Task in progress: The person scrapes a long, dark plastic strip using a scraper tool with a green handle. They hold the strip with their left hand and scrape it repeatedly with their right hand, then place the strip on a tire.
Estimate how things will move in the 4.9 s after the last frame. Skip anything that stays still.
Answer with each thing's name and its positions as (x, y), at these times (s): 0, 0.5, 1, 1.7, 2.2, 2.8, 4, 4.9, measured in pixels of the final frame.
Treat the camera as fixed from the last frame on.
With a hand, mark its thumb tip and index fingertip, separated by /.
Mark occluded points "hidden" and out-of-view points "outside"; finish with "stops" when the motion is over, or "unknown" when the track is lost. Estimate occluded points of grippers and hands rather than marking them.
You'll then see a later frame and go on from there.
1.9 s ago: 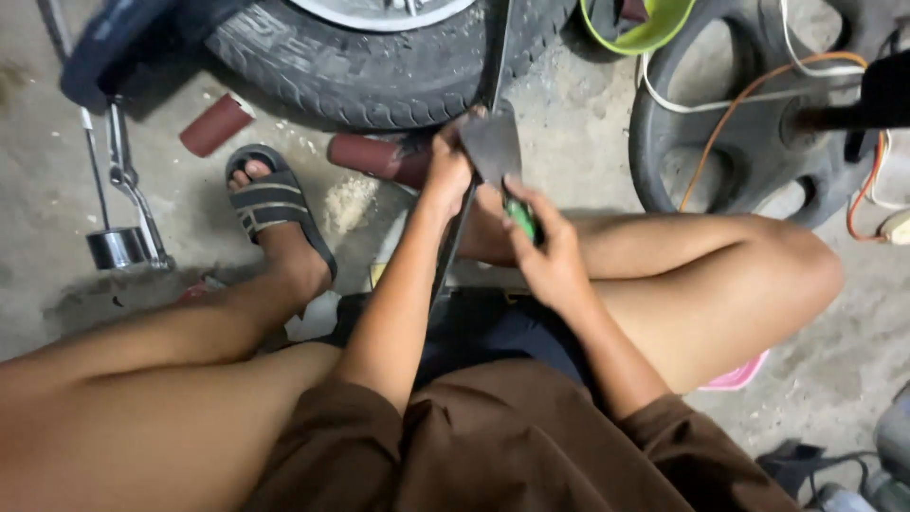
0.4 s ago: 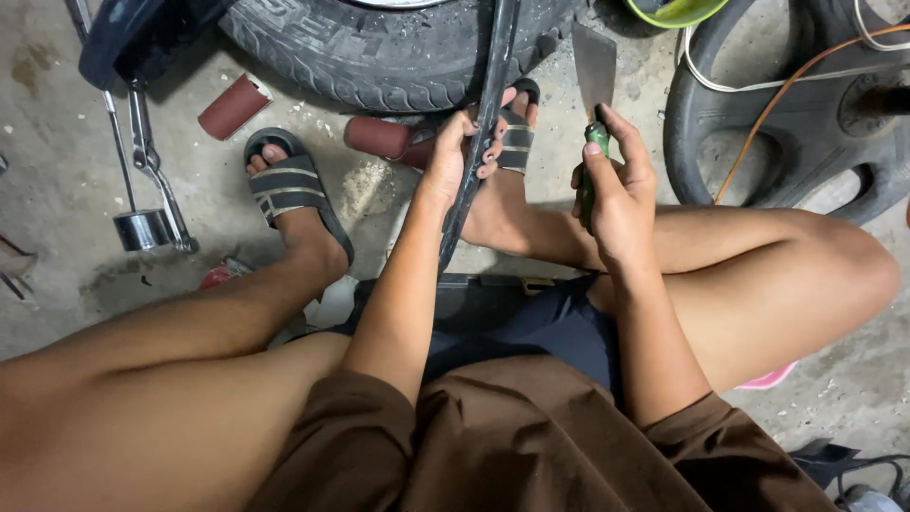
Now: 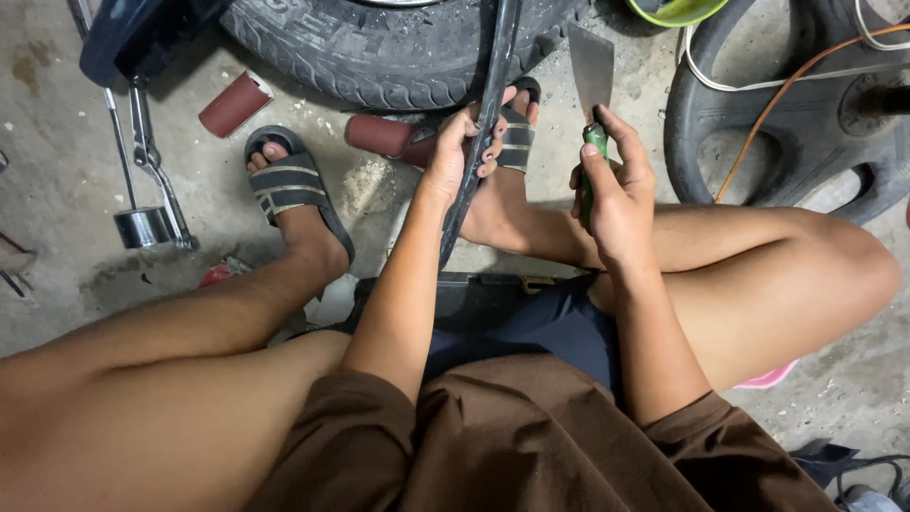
green-handled scraper: (594, 125) (581, 148) (524, 207) (518, 198) (511, 204) (501, 200) (627, 134) (521, 200)
left hand: (484, 123)/(500, 123) (470, 95)/(508, 88) (502, 109)/(509, 95) (500, 95)/(506, 83) (489, 92)/(506, 76) (482, 90)/(506, 72) (489, 95)/(508, 81) (487, 95)/(509, 87)
right hand: (593, 148)/(598, 112) (574, 173)/(583, 134) (528, 235)/(527, 192) (519, 223)/(518, 182) (514, 227)/(512, 189) (505, 226)/(504, 186) (617, 155)/(642, 110) (523, 222)/(519, 183)

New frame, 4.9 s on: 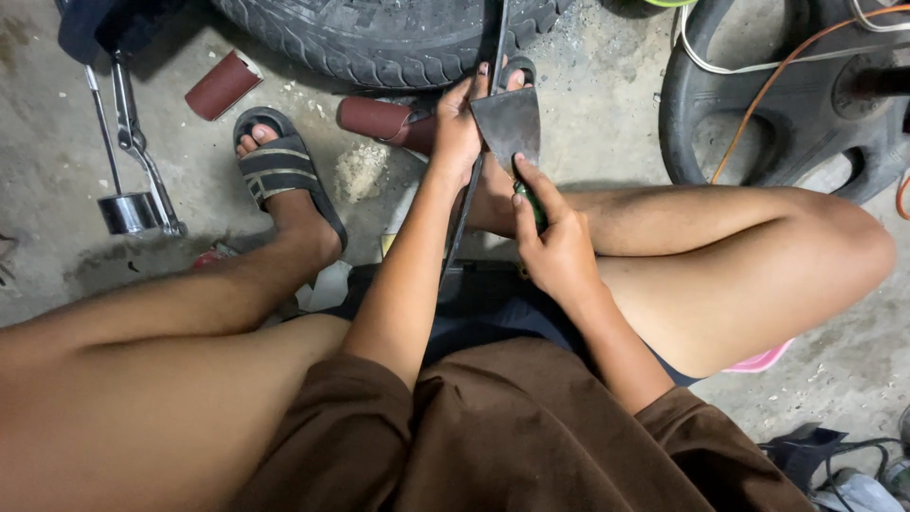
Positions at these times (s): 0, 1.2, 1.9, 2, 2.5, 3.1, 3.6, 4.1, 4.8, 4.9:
long dark plastic strip: (498, 63) (498, 62) (497, 60) (496, 61) (547, 53) (510, 56) (489, 59) stops
green-handled scraper: (519, 176) (513, 184) (509, 180) (508, 178) (584, 96) (553, 173) (519, 168) stops
left hand: (484, 72)/(506, 64) (485, 67)/(507, 59) (484, 66)/(505, 55) (482, 63)/(503, 50) (517, 101)/(531, 115) (499, 61)/(524, 53) (476, 57)/(501, 46) stops
right hand: (521, 199)/(517, 159) (514, 205)/(512, 166) (512, 198)/(508, 159) (508, 195)/(506, 158) (577, 113)/(590, 74) (551, 196)/(551, 158) (520, 191)/(520, 153) (517, 181)/(512, 146) stops

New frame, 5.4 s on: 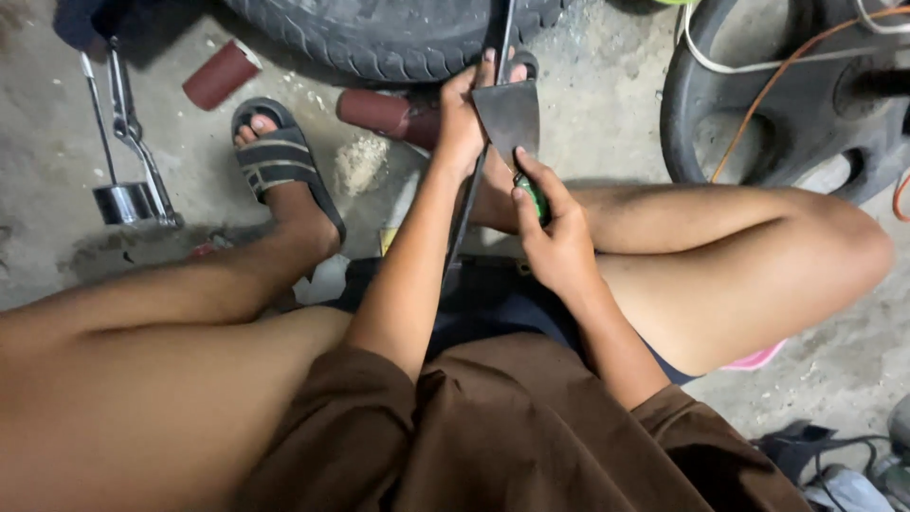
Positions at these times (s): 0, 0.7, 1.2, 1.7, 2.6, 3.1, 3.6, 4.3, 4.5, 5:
long dark plastic strip: (502, 57) (497, 60) (493, 56) (489, 53) (534, 54) (511, 46) (517, 32) (512, 40) (510, 42) (476, 44)
green-handled scraper: (519, 171) (513, 172) (507, 166) (504, 161) (598, 89) (581, 110) (581, 109) (579, 111) (580, 112) (509, 156)
left hand: (498, 57)/(516, 55) (484, 57)/(505, 48) (480, 53)/(507, 46) (476, 47)/(506, 47) (511, 74)/(527, 103) (498, 32)/(536, 20) (513, 50)/outside (505, 64)/(543, 7) (494, 49)/(545, 11) (461, 36)/(493, 21)
right hand: (521, 191)/(518, 155) (514, 190)/(510, 154) (508, 183)/(504, 149) (504, 178)/(501, 145) (590, 102)/(605, 64) (573, 129)/(587, 84) (574, 130)/(589, 84) (569, 134)/(586, 87) (568, 134)/(585, 86) (510, 179)/(505, 133)

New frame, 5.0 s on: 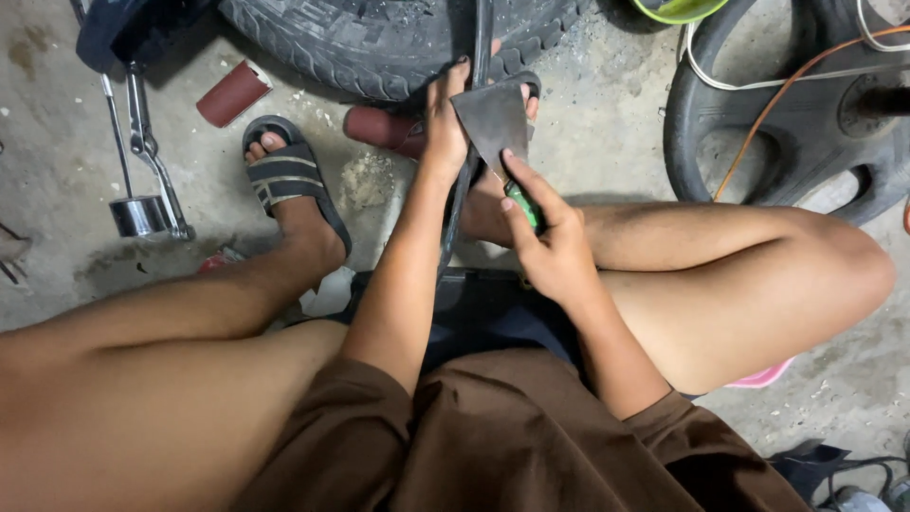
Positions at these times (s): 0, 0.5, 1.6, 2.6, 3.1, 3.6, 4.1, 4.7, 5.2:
long dark plastic strip: (479, 68) (485, 70) (479, 67) (473, 67) (475, 73) (483, 64) (478, 63) (457, 56) (466, 52)
green-handled scraper: (509, 179) (508, 177) (509, 168) (551, 142) (544, 143) (548, 141) (546, 143) (500, 161) (490, 151)
left hand: (465, 61)/(496, 45) (474, 74)/(494, 57) (463, 71)/(490, 91) (463, 90)/(496, 68) (463, 88)/(497, 68) (478, 107)/(500, 122) (479, 95)/(502, 129) (474, 127)/(464, 130) (485, 139)/(472, 137)
right hand: (509, 202)/(504, 157) (507, 198)/(504, 155) (508, 190)/(511, 148) (546, 160)/(556, 117) (539, 163)/(550, 119) (547, 160)/(552, 119) (543, 161)/(548, 119) (497, 185)/(493, 136) (484, 170)/(479, 121)

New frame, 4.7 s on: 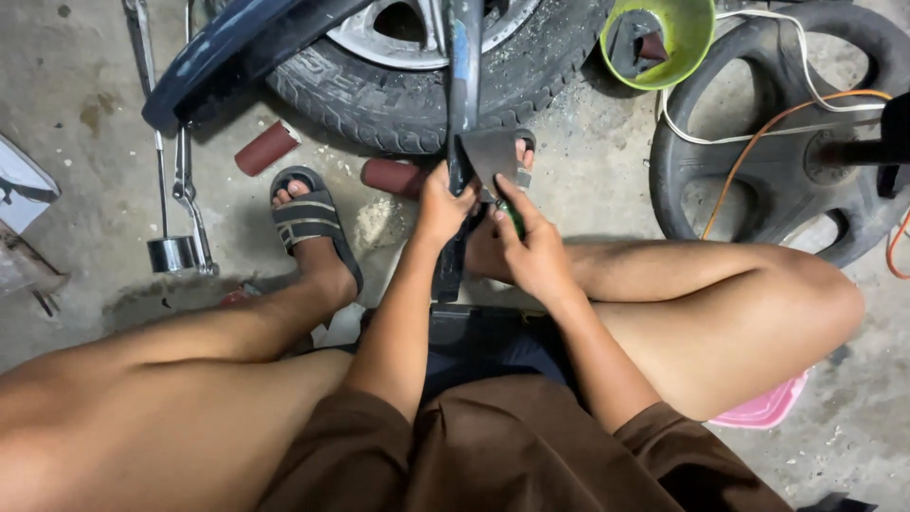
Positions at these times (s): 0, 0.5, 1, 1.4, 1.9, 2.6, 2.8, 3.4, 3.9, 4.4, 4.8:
long dark plastic strip: (462, 114) (470, 111) (467, 116) (467, 119) (450, 120) (447, 115) (450, 118) (478, 115) (493, 112) (500, 97) (497, 98)
green-handled scraper: (500, 199) (491, 190) (485, 212) (524, 188) (490, 214) (486, 210) (503, 200) (520, 184) (524, 176) (605, 143) (548, 144)
left hand: (477, 172)/(469, 175) (487, 183)/(476, 181) (487, 199)/(481, 191) (462, 165)/(482, 196) (447, 140)/(468, 144) (440, 156)/(454, 169) (456, 173)/(446, 186) (482, 177)/(463, 122) (476, 140)/(465, 142) (528, 110)/(486, 26) (511, 137)/(492, 24)
right hand: (497, 220)/(494, 178) (486, 207)/(481, 166) (484, 228)/(480, 190) (529, 182)/(523, 150) (494, 228)/(479, 194) (478, 222)/(476, 181) (486, 213)/(497, 163) (514, 203)/(525, 159) (523, 189)/(531, 151) (604, 124)/(619, 102) (527, 141)/(540, 91)

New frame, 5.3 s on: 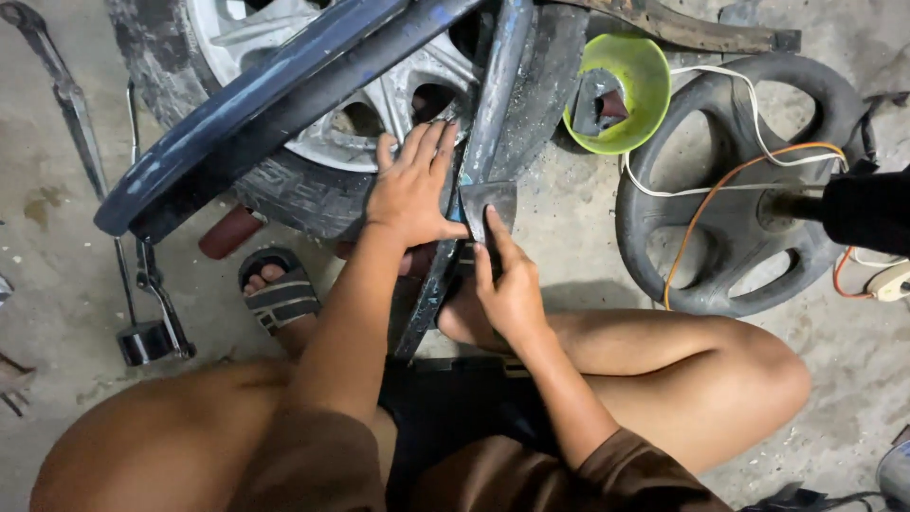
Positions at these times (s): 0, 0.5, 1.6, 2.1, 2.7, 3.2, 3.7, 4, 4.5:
green-handled scraper: (493, 250) (492, 246) (498, 208) (515, 122) (514, 115) (522, 103) (508, 147) (522, 91) (524, 93)
left hand: (468, 237)/(452, 127) (468, 227)/(453, 124) (478, 224)/(452, 122) stops
right hand: (478, 247)/(487, 205) (479, 249)/(489, 208) (484, 199)/(494, 156) (501, 106)/(513, 62) (500, 99)/(511, 56) (504, 86)/(516, 45) (484, 144)/(506, 84) (504, 95)/(520, 23) (505, 104)/(515, 29)

